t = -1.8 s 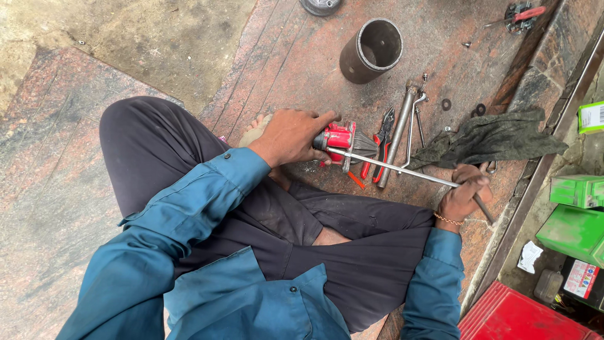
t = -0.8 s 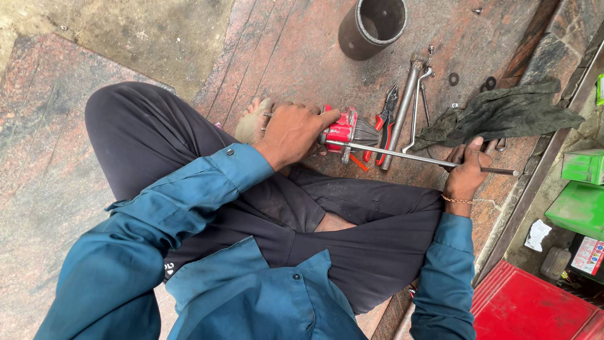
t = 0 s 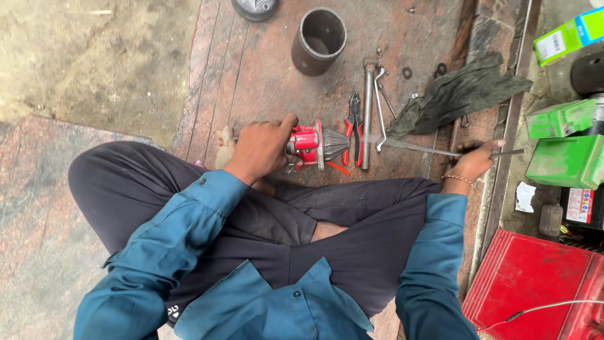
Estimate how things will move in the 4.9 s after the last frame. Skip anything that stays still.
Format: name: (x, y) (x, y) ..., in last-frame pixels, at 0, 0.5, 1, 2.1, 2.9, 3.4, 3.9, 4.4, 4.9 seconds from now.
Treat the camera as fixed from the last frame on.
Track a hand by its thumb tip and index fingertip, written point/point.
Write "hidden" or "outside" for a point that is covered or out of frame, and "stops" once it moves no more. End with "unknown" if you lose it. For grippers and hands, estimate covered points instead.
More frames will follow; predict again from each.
starter motor assembly with exposed armature: (309, 144) (307, 148) (302, 137) (315, 131) (340, 22) (319, 12) (341, 2) (372, 84) (357, 149)
T-handle socket wrench: (434, 151) (442, 108) (428, 101) (420, 96) stops
dark hollow metal cylinder: (319, 42) (319, 42) (319, 42) (319, 42) (319, 42) (319, 42) (319, 42) (319, 42) (331, 171)
left hand: (288, 151)/(289, 125) (289, 158)/(290, 127) (277, 153)/(270, 116) (295, 140)/(258, 79) (296, 45)/(317, 2) (291, 22)/outside (233, 2)/outside (356, 212)/(331, 213) (355, 212)/(329, 212)
right hand: (508, 136)/(474, 141) (465, 113)/(437, 110) (443, 115)/(469, 124) (310, 147)/(327, 126) (339, 57)/(369, 44) (323, 37)/(347, 24) (345, 21)/(369, 15) (370, 98)/(396, 84) (359, 172)/(385, 151)

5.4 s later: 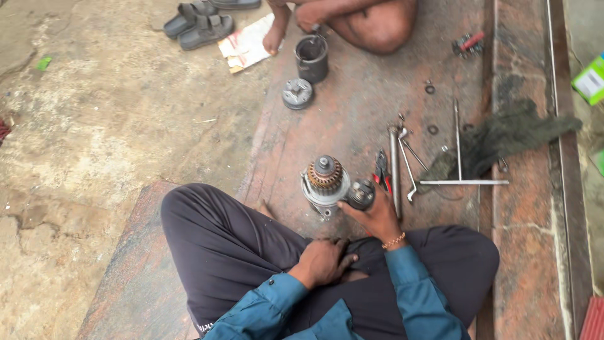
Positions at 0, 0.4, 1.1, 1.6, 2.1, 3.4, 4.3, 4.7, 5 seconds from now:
starter motor assembly with exposed armature: (329, 184) (334, 186) (328, 184) (323, 186) (318, 189) (296, 169) (303, 180) (299, 178) (296, 172)
left hand: (355, 258)/(345, 246) (349, 275)/(346, 245) (297, 204)/(314, 143) (241, 141)/(267, 130) (224, 136)/(266, 144) (269, 143)/(294, 154) (268, 139)/(272, 154) (278, 126)/(319, 134) (257, 139)/(278, 134)
right hand: (341, 206)/(355, 184) (345, 212)/(362, 186) (339, 216)/(347, 183) (329, 206)/(339, 169) (337, 199)/(345, 172) (404, 188)/(408, 186) (369, 198)/(366, 199) (315, 212)/(304, 201) (347, 192)/(345, 190)

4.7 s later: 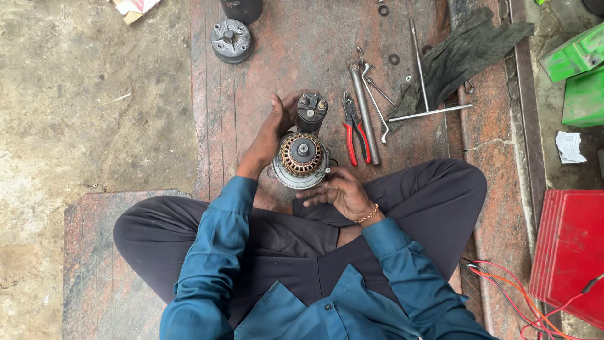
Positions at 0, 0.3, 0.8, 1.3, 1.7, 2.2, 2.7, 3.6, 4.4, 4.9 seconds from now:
starter motor assembly with exposed armature: (302, 151) (300, 147) (304, 147) (302, 146) (307, 147) (312, 146) (309, 146) (314, 148) stops
left hand: (272, 97)/(314, 95) (245, 118)/(262, 104) (185, 118)/(219, 112) (277, 162)/(282, 169) (277, 162)/(274, 164) (292, 155)/(288, 168) (286, 148)/(282, 167) (287, 148)/(283, 171) (291, 155)/(287, 169) (281, 175)/(283, 164)
right hand: (325, 182)/(309, 173) (349, 152)/(345, 149) (401, 133)/(405, 119) (300, 201)/(287, 186) (327, 182)/(316, 170) (344, 178)/(331, 171) (344, 167)/(348, 156) (331, 177)/(335, 164) (342, 155)/(348, 135) (340, 172)/(344, 159)

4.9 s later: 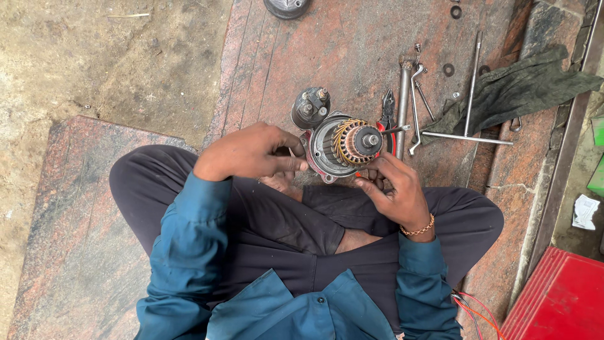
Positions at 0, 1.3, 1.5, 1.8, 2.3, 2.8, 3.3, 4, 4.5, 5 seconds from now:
starter motor assembly with exposed armature: (341, 143) (340, 136) (339, 138) (337, 141) (328, 141) (320, 136) (313, 135) (295, 151) (338, 136) (344, 138)
red-handled screwdriver: hidden hidden hidden hidden hidden hidden hidden outside (545, 57) (356, 237)
left hand: (303, 169)/(307, 156) (313, 160)/(318, 113) (305, 166)/(315, 120) (307, 182)/(316, 116) (281, 167)/(275, 132) (310, 174)/(287, 144) (294, 156)/(293, 136) (275, 162)/(268, 160) (319, 165)/(323, 136) (316, 147)/(310, 132)
right hand: (361, 179)/(369, 166) (366, 101)/(353, 80) (355, 100)/(345, 82) (346, 102)/(340, 88) (471, 107)/(475, 100) (450, 126)/(457, 129) (442, 67)/(449, 63) outside (500, 93)/(510, 69) (333, 221)/(335, 199)

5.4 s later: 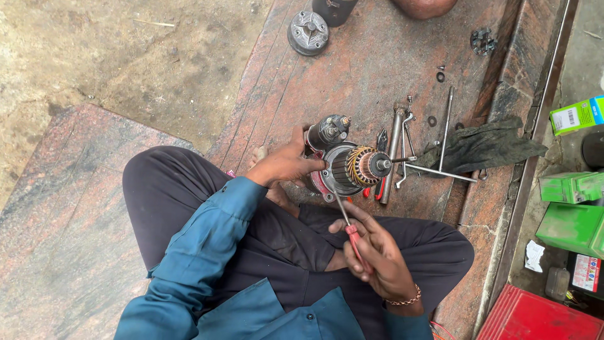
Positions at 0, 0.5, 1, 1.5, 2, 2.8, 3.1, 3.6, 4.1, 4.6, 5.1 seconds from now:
red-handled screwdriver: (350, 229) (353, 220) (351, 210) (357, 216) (354, 219) (330, 209) (331, 213) (321, 195) (340, 206) (391, 190) (381, 183)
left hand: (326, 165)/(311, 128) (325, 165)/(316, 130) (326, 164)/(314, 130) (326, 165)/(315, 136) (323, 165)/(312, 135) (317, 168)/(308, 135) (312, 164)/(307, 132) (311, 166)/(304, 137) (321, 163)/(308, 136) stops
right hand: (355, 239)/(344, 204) (360, 221)/(351, 204) (357, 208)/(345, 196) (363, 218)/(350, 206) (360, 219)/(346, 210) (336, 207)/(332, 204) (337, 211)/(332, 207) (323, 195)/(322, 192) (330, 208)/(331, 196) (404, 196)/(394, 191) (380, 197)/(373, 189)

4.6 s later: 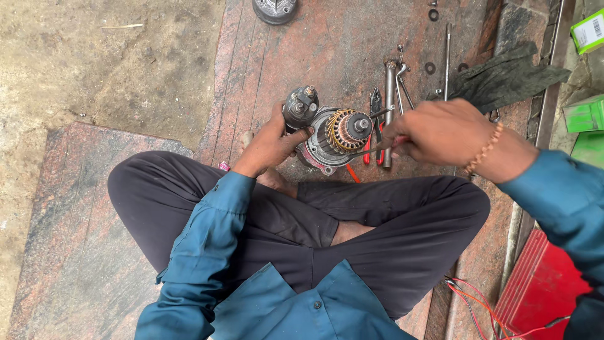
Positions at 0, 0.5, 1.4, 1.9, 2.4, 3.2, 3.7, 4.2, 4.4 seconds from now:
starter motor assembly with exposed armature: (332, 132) (333, 133) (332, 128) (332, 116) (329, 115) (332, 114) (323, 102) stops
red-handled screwdriver: (385, 146) (376, 141) (385, 147) (355, 147) (337, 148) (369, 134) (333, 134) (355, 128) (351, 130)
left hand: (311, 131)/(295, 107) (311, 129)/(292, 110) (315, 118)/(293, 81) (328, 96)/(331, 81) (324, 91)/(316, 103) (294, 105)/(296, 93) (304, 79)/(311, 79) stops
right hand: (399, 150)/(388, 146) (375, 155)/(368, 149) (395, 156)/(385, 149) (355, 157)/(345, 148) (339, 162)/(337, 152) (380, 151)/(369, 141) (341, 153)/(337, 142) (375, 131)/(360, 125) (380, 139)/(361, 129)

